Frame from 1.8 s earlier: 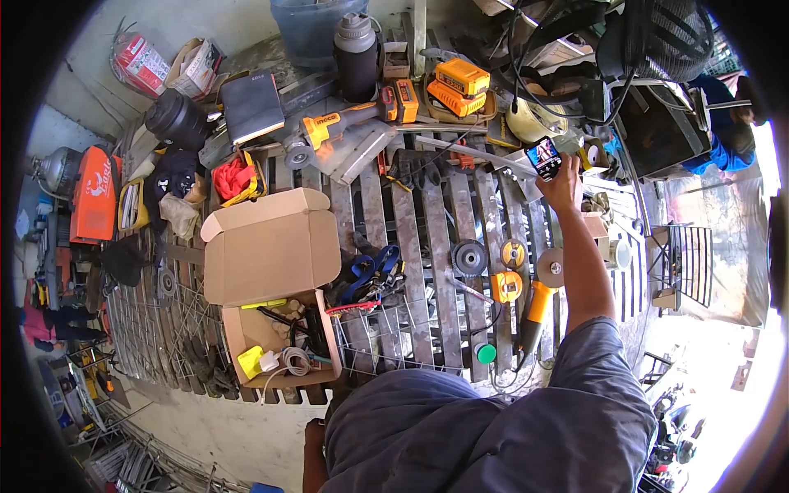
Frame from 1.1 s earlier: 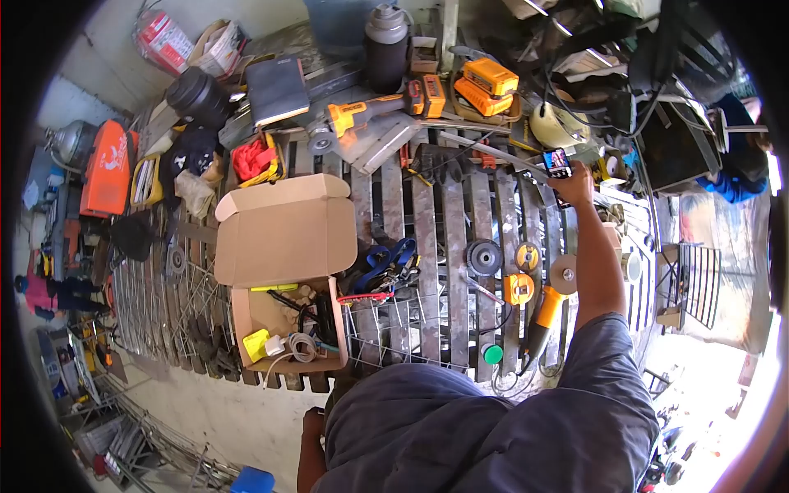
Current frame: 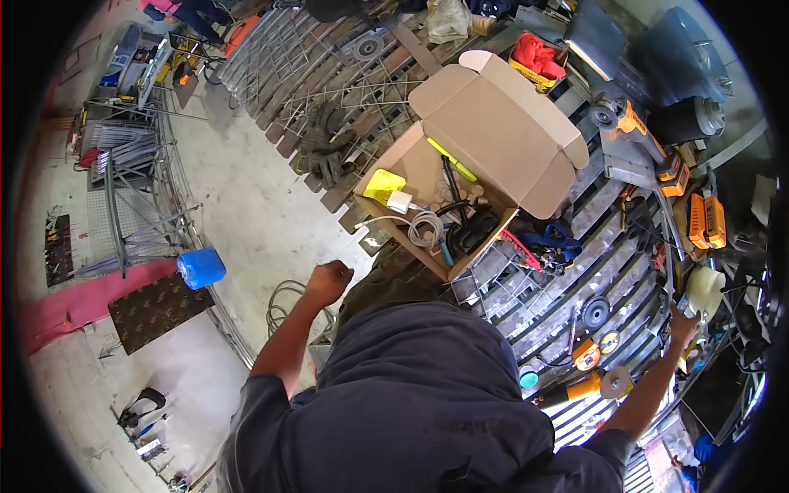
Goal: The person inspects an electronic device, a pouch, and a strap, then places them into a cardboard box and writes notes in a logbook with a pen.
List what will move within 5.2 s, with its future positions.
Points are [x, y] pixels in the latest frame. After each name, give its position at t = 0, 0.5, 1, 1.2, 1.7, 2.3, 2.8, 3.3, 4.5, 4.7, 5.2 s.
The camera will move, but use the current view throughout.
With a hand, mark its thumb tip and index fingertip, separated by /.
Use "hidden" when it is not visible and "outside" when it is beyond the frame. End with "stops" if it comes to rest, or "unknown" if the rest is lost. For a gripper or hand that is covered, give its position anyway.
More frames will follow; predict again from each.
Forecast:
cardboard box with fragile sticker: [454, 185] [454, 185] [454, 186] [449, 185] [430, 196] [432, 208] [425, 215] [431, 212] [429, 216] stops
left hand: [352, 273]/[345, 274] [373, 216]/[371, 206] [382, 197]/[383, 194] [384, 171]/[383, 165] [387, 129]/[406, 100] [383, 153]/[402, 123] [355, 194]/[386, 164] [365, 185]/[386, 183] [354, 201]/[376, 177] [356, 209]/[382, 172] [346, 193]/[341, 138]
right hand: [673, 303]/[698, 309] [553, 217]/[576, 207] [552, 195]/[568, 184] [548, 221]/[562, 213] [506, 241]/[536, 224] [494, 245]/[518, 225] [430, 296]/[463, 260] [430, 286]/[459, 259] [435, 288]/[501, 252] [484, 308]/[515, 249] [505, 289]/[507, 243]

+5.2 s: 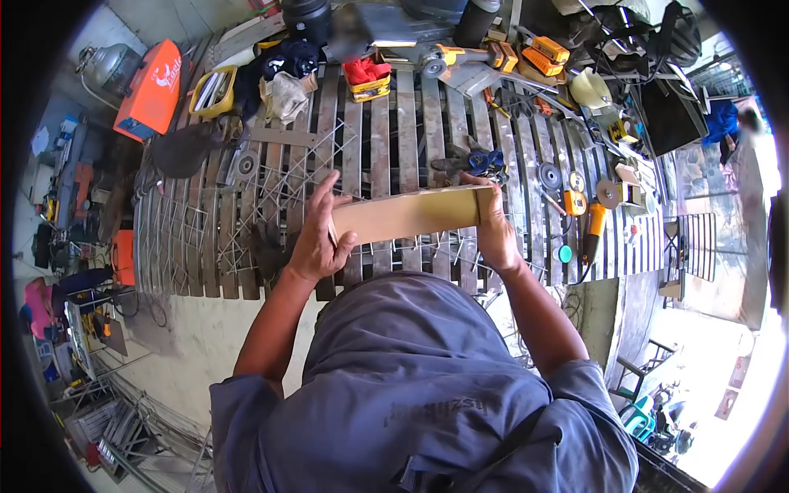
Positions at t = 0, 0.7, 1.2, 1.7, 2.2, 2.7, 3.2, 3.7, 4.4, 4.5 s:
cardboard box with fragile sticker: [409, 214] [407, 214] [405, 210] [409, 205] [394, 204] [440, 58] [448, 126] [407, 195] [396, 194] [396, 194]
dark hardcover logbook: [387, 25] [387, 25] [387, 25] [387, 25] [387, 25] [387, 25] [385, 24] [390, 124] [408, 209] [410, 206]
left hand: [358, 236]/[331, 192] [357, 236]/[340, 196] [358, 243]/[349, 222] [384, 238]/[372, 194] [353, 226]/[310, 171] [355, 106]/[334, 86] [378, 24]/[363, 35] [359, 129]/[361, 136] [382, 261]/[385, 217] [382, 258]/[386, 221]
right hand: [499, 190]/[468, 177] [491, 196]/[470, 178] [483, 213]/[476, 196] [449, 236]/[447, 189] [466, 214]/[452, 173] [497, 89]/[505, 53] [494, 152]/[494, 135] [441, 240]/[432, 222] [457, 267]/[457, 236] [457, 268]/[457, 236]

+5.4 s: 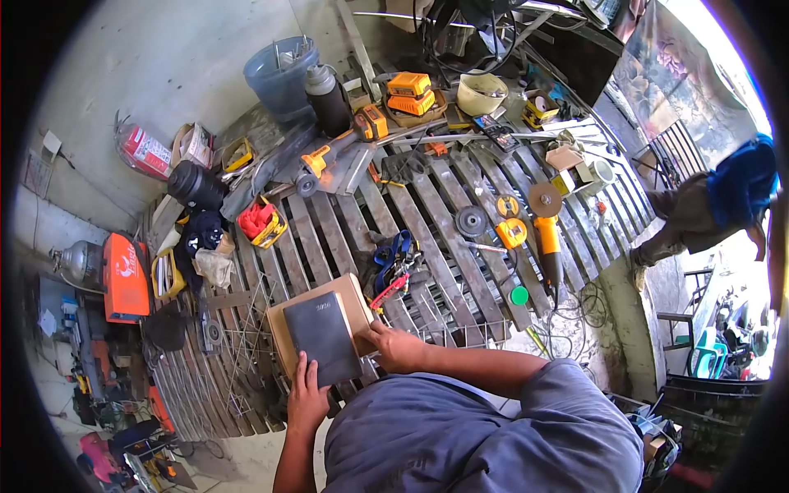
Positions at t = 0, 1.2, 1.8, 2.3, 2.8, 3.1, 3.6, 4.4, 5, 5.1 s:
dark hardcover logbook: [323, 339] [294, 367] [303, 365] [311, 355] stops
green pen: hidden [302, 357] [347, 357] [353, 368] [363, 390] [319, 457] [318, 447] [318, 438] [343, 366] [341, 365]
left hand: [327, 387]/[313, 363] [289, 406]/[291, 400] [292, 400]/[291, 397] [303, 394]/[301, 389] [267, 404]/[276, 406] [283, 441]/[296, 433] [301, 453]/[310, 451] [313, 443]/[313, 439] [304, 397]/[289, 389] [305, 395]/[289, 388]
right hand: [380, 357]/[363, 334] [308, 373]/[307, 344] [367, 372]/[344, 355] [367, 391]/[350, 371] [356, 402]/[349, 387] [319, 468]/[311, 459] [327, 446]/[315, 442] [338, 434]/[338, 427] [359, 381]/[374, 394] [358, 381]/[372, 393]

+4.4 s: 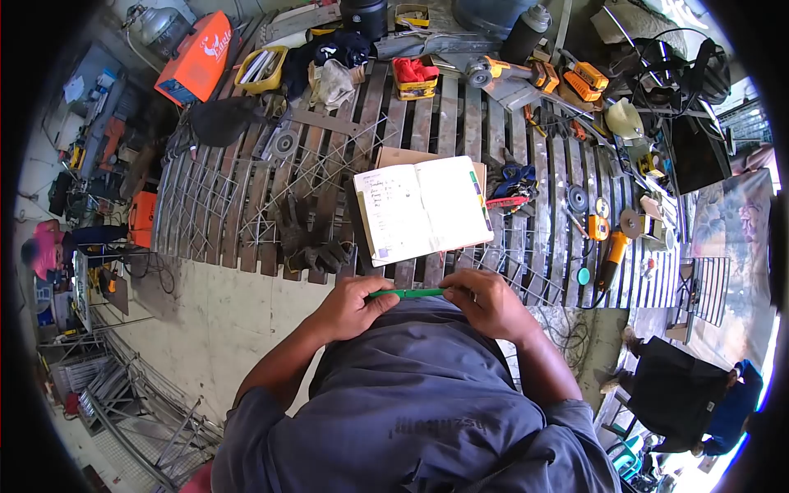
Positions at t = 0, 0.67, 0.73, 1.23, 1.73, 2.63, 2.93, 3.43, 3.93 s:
dark hardcover logbook: [423, 210] [423, 210] [423, 210] [423, 210] [423, 210] [424, 209] [422, 210] [451, 196] [460, 199]
green pen: [409, 293] [464, 234] [464, 232] [462, 223] [454, 236] [457, 234] [440, 215] hidden hidden
left hand: [398, 298]/[391, 295] [380, 249]/[364, 233] [381, 248]/[365, 232] [382, 251]/[366, 231] [386, 253]/[368, 233] [378, 236]/[350, 225] [375, 227]/[350, 223] [446, 211]/[451, 193] [456, 212]/[430, 151]
right hand: [448, 295]/[447, 288] [473, 256]/[474, 278] [473, 255]/[473, 276] [474, 250]/[473, 266] [467, 256]/[467, 275] [469, 254]/[468, 274] [449, 239]/[457, 251] [453, 251]/[447, 247] [482, 224]/[493, 227]

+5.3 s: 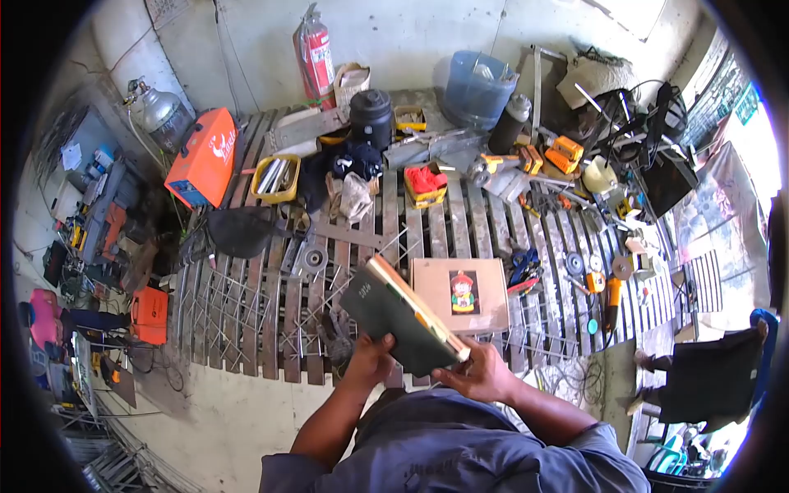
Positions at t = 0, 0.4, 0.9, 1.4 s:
dark hardcover logbook: [403, 317] [404, 303] [487, 346] [506, 335]
left hand: [391, 336]/[394, 315] [383, 339]/[392, 302] [463, 356]/[458, 334] [477, 362]/[481, 323]
right hand: [439, 373]/[443, 348] [446, 360]/[444, 344] [480, 362]/[499, 305] [508, 363]/[509, 335]

